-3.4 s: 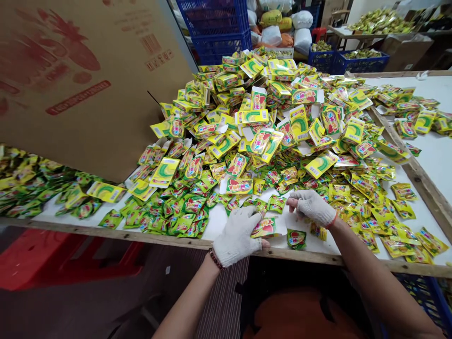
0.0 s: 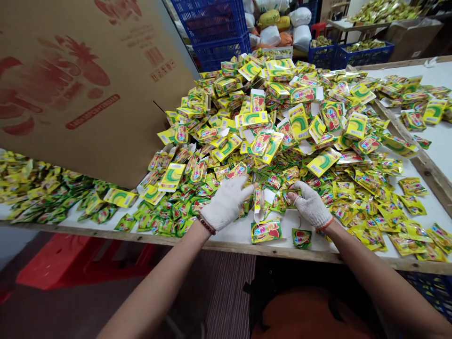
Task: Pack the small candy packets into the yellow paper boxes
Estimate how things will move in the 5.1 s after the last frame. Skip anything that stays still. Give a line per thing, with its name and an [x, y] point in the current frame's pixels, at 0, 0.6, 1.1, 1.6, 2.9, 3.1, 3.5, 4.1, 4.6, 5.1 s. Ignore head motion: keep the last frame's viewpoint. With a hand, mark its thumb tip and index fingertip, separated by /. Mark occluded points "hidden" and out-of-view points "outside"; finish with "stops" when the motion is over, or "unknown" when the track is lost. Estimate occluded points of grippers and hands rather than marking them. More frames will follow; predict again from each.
yellow paper box: [258, 200] [272, 212] [296, 207] [283, 190] [281, 195] [282, 195] [283, 192] [241, 225] [230, 230] [230, 230]
bunch of small candy packets: [290, 196] [299, 186] [313, 177] [310, 181] [294, 193] [291, 195] hidden hidden hidden hidden
bunch of small candy packets: hidden hidden hidden hidden hidden hidden hidden [310, 209] [301, 201] [290, 194]
left hand: [242, 197]/[256, 186] [265, 207]/[281, 198] [284, 209]/[295, 196] [286, 196]/[279, 178] [279, 204]/[278, 186] [281, 204]/[280, 186] [280, 203]/[279, 184] [255, 226]/[256, 209] [290, 205]/[290, 206] [286, 194]/[288, 198]
right hand: [289, 194]/[289, 194] [298, 182]/[299, 181] [313, 170]/[313, 170] [309, 173]/[310, 173] [296, 192]/[300, 195] [293, 192]/[299, 199] [294, 199]/[287, 200] [310, 206]/[311, 205] [311, 202]/[314, 201] [294, 189]/[299, 191]

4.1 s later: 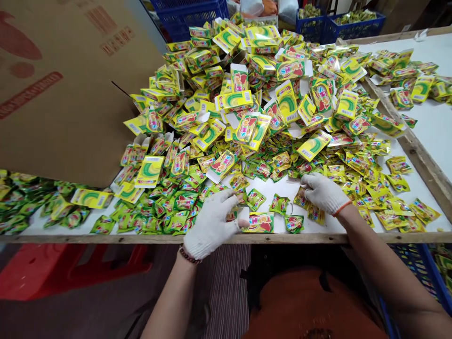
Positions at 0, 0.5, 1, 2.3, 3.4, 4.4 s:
yellow paper box: [232, 217] [217, 223] stops
yellow paper box: [223, 163] [223, 163] [223, 163] [231, 165] [266, 188] [270, 187]
bunch of small candy packets: [302, 195] [293, 188] [281, 181] [281, 183] [286, 182] [281, 179]
left hand: [246, 216]/[247, 199] [282, 193]/[281, 193] [276, 181]/[279, 185] [231, 172]/[233, 160] [265, 192]/[265, 174] [271, 191]/[266, 179]
right hand: [302, 192]/[303, 190] [303, 188]/[306, 187] [285, 176]/[291, 178] [277, 187]/[279, 181] [283, 180]/[286, 178] [282, 180]/[285, 183]

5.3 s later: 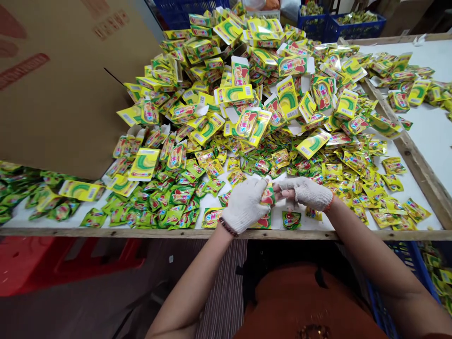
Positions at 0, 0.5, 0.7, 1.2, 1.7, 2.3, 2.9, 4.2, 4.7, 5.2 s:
yellow paper box: [268, 193] [256, 218] stops
yellow paper box: [246, 122] [246, 122] [246, 122] [246, 122] [246, 122] [262, 156] [277, 186] [286, 187] [286, 187] [287, 191]
green candy packet: [291, 219] [290, 219] [287, 200] [286, 187] [287, 183] hidden hidden hidden hidden hidden
bunch of small candy packets: hidden hidden hidden [281, 179] [285, 174] [299, 171] [294, 178] [294, 177] [300, 185] hidden
left hand: [268, 204]/[266, 184] [264, 170]/[265, 171] [279, 156]/[275, 154] [279, 176]/[275, 181] [287, 179]/[284, 183] unknown
right hand: [282, 197]/[277, 198] [295, 219]/[293, 215] [288, 204]/[289, 203] [286, 185]/[292, 189] [286, 177]/[287, 167] [299, 165]/[297, 163] [295, 172]/[297, 175] [292, 173]/[297, 178] [301, 185]/[300, 184] [298, 191]/[294, 190]

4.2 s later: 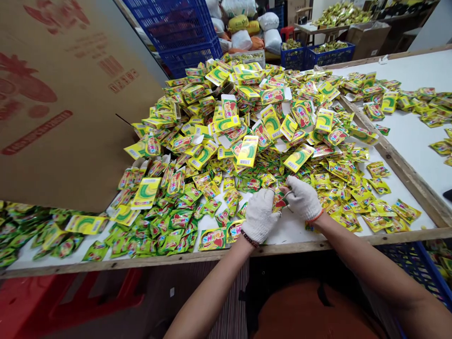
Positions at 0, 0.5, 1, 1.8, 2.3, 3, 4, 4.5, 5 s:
yellow paper box: [278, 200] [277, 200] [278, 205] [279, 231] stops
yellow paper box: [248, 151] [248, 151] [248, 151] [248, 151] [248, 151] [248, 151] [269, 184] [271, 191] [274, 193]
bunch of small candy packets: [284, 190] [290, 197] hidden hidden hidden hidden hidden hidden hidden
bunch of small candy packets: hidden hidden hidden [293, 179] [285, 180] [276, 188] [286, 180] [282, 186] [281, 188]
left hand: [276, 208]/[274, 194] [275, 208]/[275, 190] [276, 215]/[279, 193] [277, 197]/[276, 196] [265, 178]/[265, 181] [280, 192]/[276, 196] [275, 196]/[270, 173] [270, 197]/[269, 182] [275, 201]/[273, 183]
right hand: [282, 186]/[287, 191] [291, 197]/[290, 196] [287, 203]/[285, 203] [292, 178]/[299, 176] [286, 181]/[295, 180] [277, 191]/[280, 183] [283, 180]/[287, 183] [283, 186]/[282, 183] [281, 190]/[284, 192]

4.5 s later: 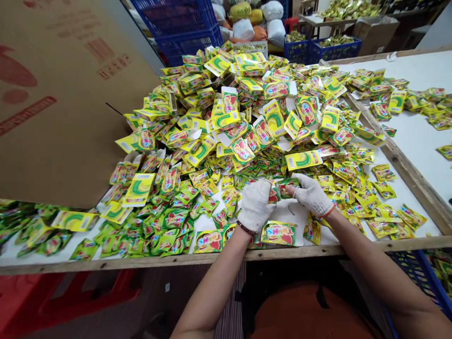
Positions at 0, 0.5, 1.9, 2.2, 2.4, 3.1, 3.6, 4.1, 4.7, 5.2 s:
yellow paper box: [273, 193] [275, 195] [264, 226] stops
yellow paper box: [242, 150] [242, 150] [242, 150] [242, 150] [242, 150] [242, 150] [242, 150] [243, 146] [261, 188] [268, 192]
bunch of small candy packets: hidden hidden [268, 188] [275, 186] [273, 187] [265, 189] [267, 188] [274, 181] [277, 178] [275, 186]
left hand: [270, 198]/[270, 183] [276, 202]/[275, 184] [234, 193]/[235, 194] [234, 195]/[227, 193] [234, 197]/[229, 195] [258, 191]/[249, 193] [267, 189]/[260, 190] [256, 150]/[235, 141] [262, 198]/[260, 177] [264, 199]/[264, 182]
right hand: [285, 188]/[284, 185] [283, 193]/[286, 194] [267, 190]/[270, 183] [275, 189]/[277, 185] [274, 190]/[274, 182] [267, 191]/[269, 186] [267, 187]/[272, 183] [273, 180]/[272, 172] [278, 176]/[278, 171] [276, 184]/[276, 186]

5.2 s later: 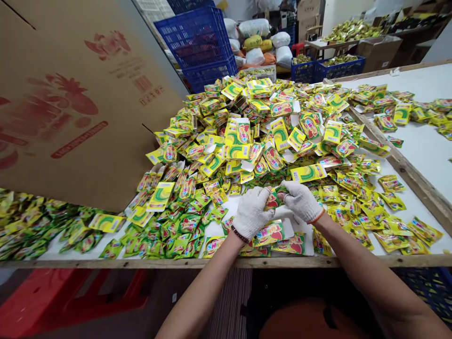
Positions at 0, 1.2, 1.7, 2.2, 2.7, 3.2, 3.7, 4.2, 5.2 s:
yellow paper box: [272, 199] [222, 239] [214, 237] stops
yellow paper box: [237, 152] [237, 152] [237, 152] [237, 152] [237, 152] [237, 152] [240, 151] [257, 180] [264, 201]
bunch of small candy packets: hidden hidden hidden [259, 193] [276, 191] [279, 190] [283, 189] [282, 193] [282, 195]
left hand: [270, 207]/[270, 190] [237, 209]/[238, 206] [236, 195]/[237, 195] [258, 195]/[252, 193] [276, 197]/[267, 195] [281, 189]/[272, 194] [241, 161]/[244, 144] [262, 177]/[253, 178] [259, 211]/[258, 198]
right hand: [280, 193]/[281, 194] [294, 194]/[292, 191] [290, 203]/[290, 196] [288, 209]/[288, 207] [277, 197]/[281, 192] [279, 190]/[279, 184] [283, 185]/[281, 181] [281, 191]/[278, 189] [284, 188]/[285, 190]

